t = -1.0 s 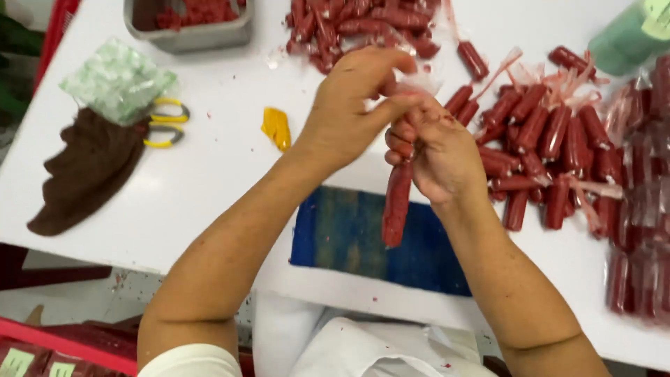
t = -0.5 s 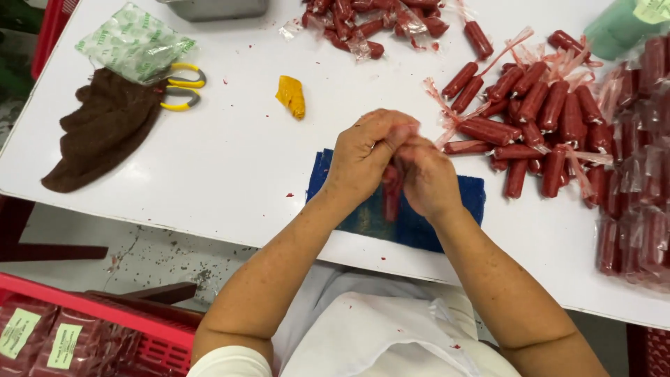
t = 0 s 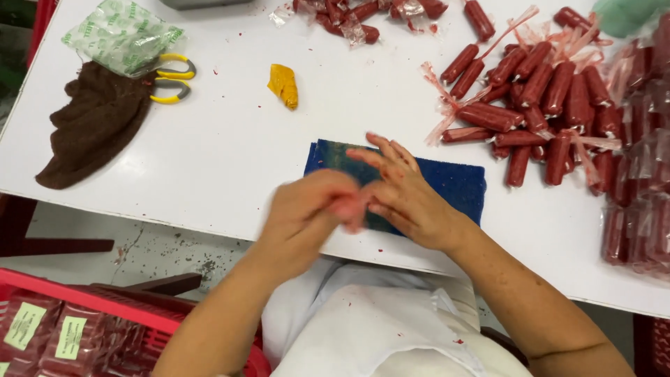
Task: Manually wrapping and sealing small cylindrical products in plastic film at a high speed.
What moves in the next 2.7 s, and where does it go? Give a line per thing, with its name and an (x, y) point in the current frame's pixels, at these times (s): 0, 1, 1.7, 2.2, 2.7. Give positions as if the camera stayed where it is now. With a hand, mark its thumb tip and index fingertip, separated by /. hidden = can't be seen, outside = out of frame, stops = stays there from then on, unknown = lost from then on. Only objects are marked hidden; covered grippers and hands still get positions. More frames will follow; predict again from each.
red sausage in clear plastic film: (349, 210) (364, 205) (332, 207) (289, 170) (248, 162)
left hand: (352, 204)/(354, 182) (380, 215)/(374, 187) (361, 219)/(347, 170) (305, 179)/(307, 127) (254, 157)/(263, 155)
right hand: (369, 208)/(354, 202) (382, 195)/(392, 177) (339, 196)/(346, 199) (304, 144)/(308, 149) outside

